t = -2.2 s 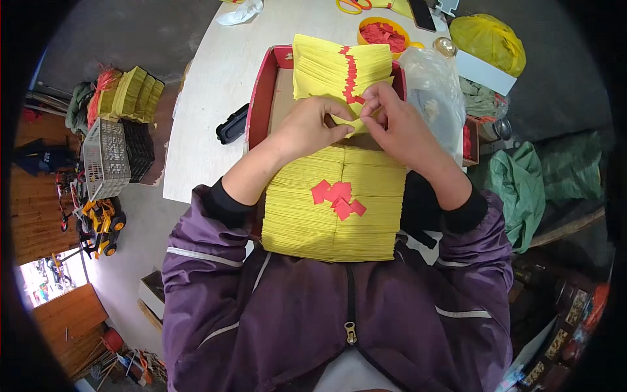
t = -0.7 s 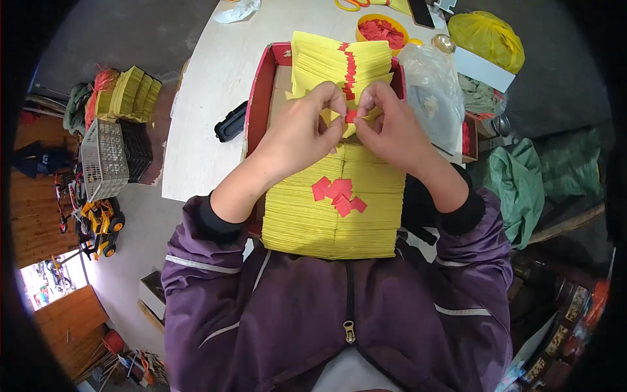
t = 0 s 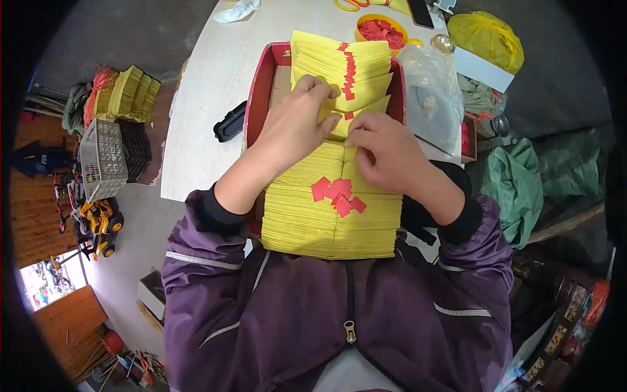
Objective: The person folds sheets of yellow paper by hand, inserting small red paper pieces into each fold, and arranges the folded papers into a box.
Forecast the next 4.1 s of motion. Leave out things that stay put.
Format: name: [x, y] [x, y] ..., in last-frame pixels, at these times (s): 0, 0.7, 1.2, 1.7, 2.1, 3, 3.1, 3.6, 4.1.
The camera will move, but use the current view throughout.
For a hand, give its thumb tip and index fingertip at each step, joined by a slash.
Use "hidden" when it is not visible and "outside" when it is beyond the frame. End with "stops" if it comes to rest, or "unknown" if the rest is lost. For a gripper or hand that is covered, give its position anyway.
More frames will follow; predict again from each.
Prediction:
folded yellow paper sheet: [349, 119] [345, 106] [345, 106] [345, 106] [345, 106] [345, 106] [345, 106] [345, 106] hidden
folded yellow paper sheet: [341, 144] [343, 132] [348, 128] [357, 127] [351, 127] [338, 125] [338, 125] [349, 126] [351, 128]
small red paper piece: [349, 116] [345, 102] [345, 102] [345, 102] [345, 102] [345, 102] [345, 102] hidden hidden
small red paper piece: hidden hidden hidden hidden hidden [341, 164] [344, 161] [376, 136] [355, 122]
left hand: [328, 113]/[331, 103] [332, 137]/[332, 135] [337, 122]/[336, 126] [341, 131]/[340, 128] [331, 119]/[327, 108] [332, 185]/[342, 179] [335, 191]/[347, 176] [334, 123]/[338, 107] [344, 135]/[345, 126]
right hand: [362, 144]/[355, 137] [361, 138]/[360, 125] [363, 140]/[360, 118] [397, 121]/[398, 96] [432, 131]/[438, 116] [365, 188]/[347, 170] [360, 186]/[351, 167] [377, 145]/[375, 137] [370, 120]/[360, 122]

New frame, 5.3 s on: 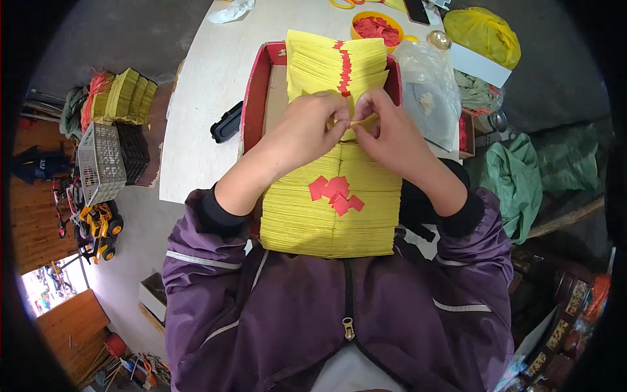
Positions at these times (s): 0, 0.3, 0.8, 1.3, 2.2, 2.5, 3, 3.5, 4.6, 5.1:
folded yellow paper sheet: [348, 127] [346, 121] [343, 108] [343, 108] hidden hidden hidden hidden hidden hidden
folded yellow paper sheet: hidden [339, 143] [339, 133] [344, 128] [335, 117] [335, 117] [347, 125] [346, 128] [351, 124] [347, 128]
small red paper piece: [350, 122] [347, 116] [344, 100] [344, 100] [344, 100] [344, 100] [344, 100] hidden hidden hidden
small red paper piece: hidden hidden hidden hidden [342, 151] [358, 149] [369, 121] [348, 122] [345, 119] [349, 127]
left hand: [339, 124]/[341, 124] [328, 107]/[330, 101] [324, 137]/[322, 137] [333, 127]/[331, 130] [327, 178]/[341, 162] [327, 167]/[337, 150] [326, 123]/[328, 113] [340, 132]/[341, 125] [338, 127]/[333, 128] [335, 135]/[336, 132]
right hand: [362, 131]/[362, 114] [356, 148]/[352, 143] [355, 136]/[356, 127] [356, 125]/[353, 110] [357, 177]/[343, 159] [360, 158]/[357, 147] [376, 130]/[376, 128] [363, 120]/[352, 120] [416, 119]/[416, 103] [360, 136]/[360, 119]

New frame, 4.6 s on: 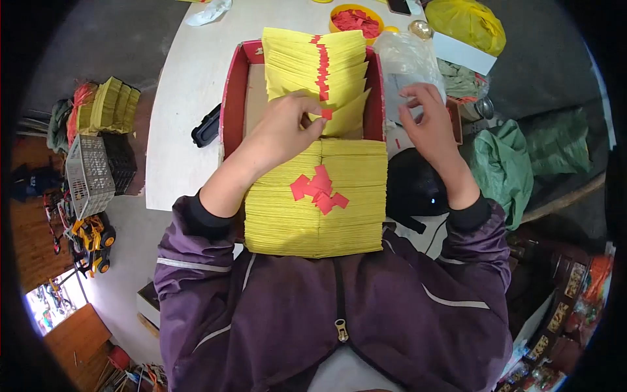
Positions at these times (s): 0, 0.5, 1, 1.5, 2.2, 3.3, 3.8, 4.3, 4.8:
black mesh pouch: [415, 183] [415, 183] [415, 183] [415, 183] [415, 183] [415, 183] [415, 183] [448, 171] [451, 169]
folded yellow paper sheet: [331, 120] [327, 124] [326, 125] [321, 115] [318, 108] hidden hidden hidden hidden
folded yellow paper sheet: hidden hidden hidden [319, 139] [321, 130] [323, 110] stops
small red paper piece: [326, 115] [330, 123] [328, 124] [321, 109] [321, 97] stops
left hand: [318, 124]/[313, 125] [316, 132]/[317, 128] [312, 133]/[315, 126] [302, 115]/[300, 106] [304, 136]/[304, 129] [201, 173]/[194, 154] [243, 212]/[234, 189] [243, 217]/[235, 198] [237, 212]/[233, 193]
right hand: [399, 111]/[398, 94] [340, 132]/[340, 114] [339, 131]/[341, 113] [337, 144]/[330, 137] [337, 128]/[338, 115] [469, 186]/[468, 173] [410, 166]/[408, 137] [417, 216]/[449, 185] [417, 190]/[456, 169]

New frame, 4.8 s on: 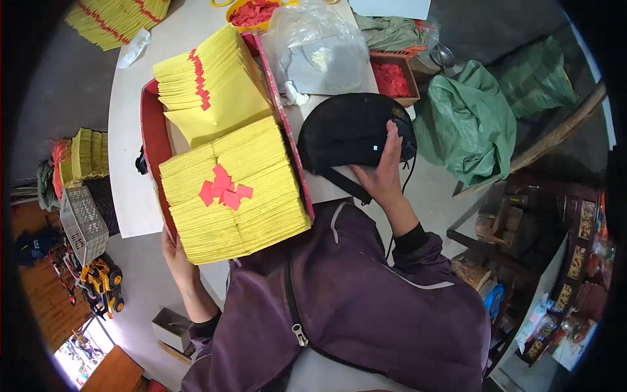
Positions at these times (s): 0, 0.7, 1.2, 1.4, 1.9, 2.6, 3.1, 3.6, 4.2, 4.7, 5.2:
left hand: [179, 230]/[173, 214] [221, 182]/[213, 154] [305, 118]/[298, 113] [304, 114]/[298, 111] [314, 104]/[307, 98] [362, 312]/[342, 312] outside outside outside outside [253, 357]/[277, 335]
right hand: [352, 166]/[388, 130] [416, 134]/[430, 121] [411, 142]/[420, 122] [414, 145]/[423, 127] [411, 143]/[421, 130] [437, 138]/[430, 131] [442, 146]/[440, 137] [444, 140]/[448, 130] [449, 139]/[457, 132] [438, 139]/[448, 130] [414, 132]/[428, 115]

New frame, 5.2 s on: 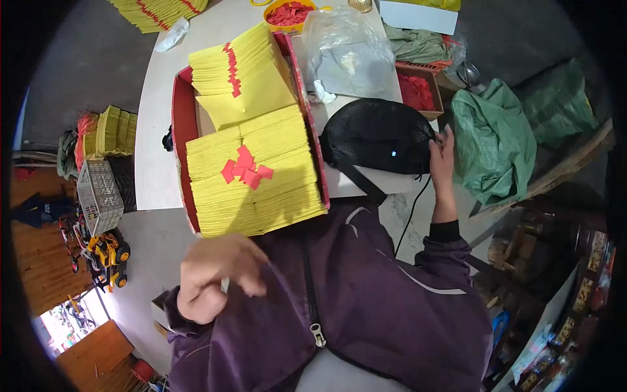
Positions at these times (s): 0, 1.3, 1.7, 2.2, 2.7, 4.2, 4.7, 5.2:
black mesh pouch: [378, 136] [377, 129] [373, 130] [352, 123] stops
left hand: [237, 317]/[269, 306] [353, 174]/[351, 174] [358, 184]/[356, 185] [166, 196]/[156, 187] [197, 210]/[188, 187] [222, 130]/[227, 123] [221, 133]/[225, 128] [225, 119]/[224, 107]
right hand: [433, 142]/[447, 127] [414, 111]/[420, 78] [404, 106]/[402, 73] [398, 99]/[403, 64] [362, 87]/[355, 66] [246, 118]/[247, 114] [251, 111]/[246, 99] [250, 91]/[237, 78]

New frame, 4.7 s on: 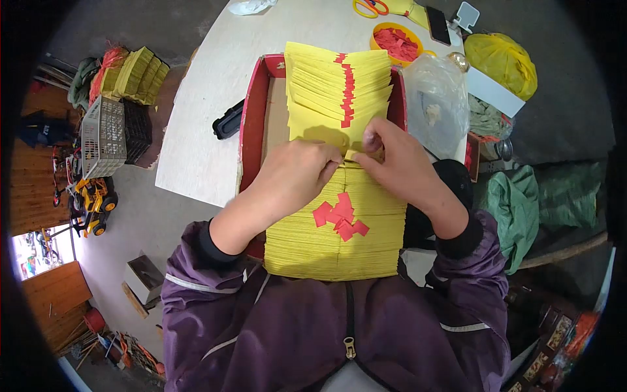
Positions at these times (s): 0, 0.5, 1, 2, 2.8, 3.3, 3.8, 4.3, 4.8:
folded yellow paper sheet: [348, 152] [342, 136] [347, 149] [350, 140] [340, 142] [344, 143] [353, 146] stops
small red paper piece: [344, 198] [344, 198] [344, 198] [344, 198] [343, 197] [366, 185] [362, 119] [359, 128] [352, 145]
left hand: [326, 167]/[330, 162] [345, 161]/[350, 147] [336, 145]/[333, 148] [329, 136]/[332, 127] [316, 184]/[319, 177] [323, 147]/[323, 133] [341, 153]/[342, 144] [342, 153]/[340, 144] [337, 158]/[337, 151]
right hand: [366, 158]/[364, 142] [373, 136]/[367, 116] [368, 163]/[361, 145] [431, 136]/[444, 120] [364, 212]/[348, 198] [366, 193]/[365, 183] [375, 139]/[372, 123] [376, 141]/[368, 134] [369, 143]/[364, 129]

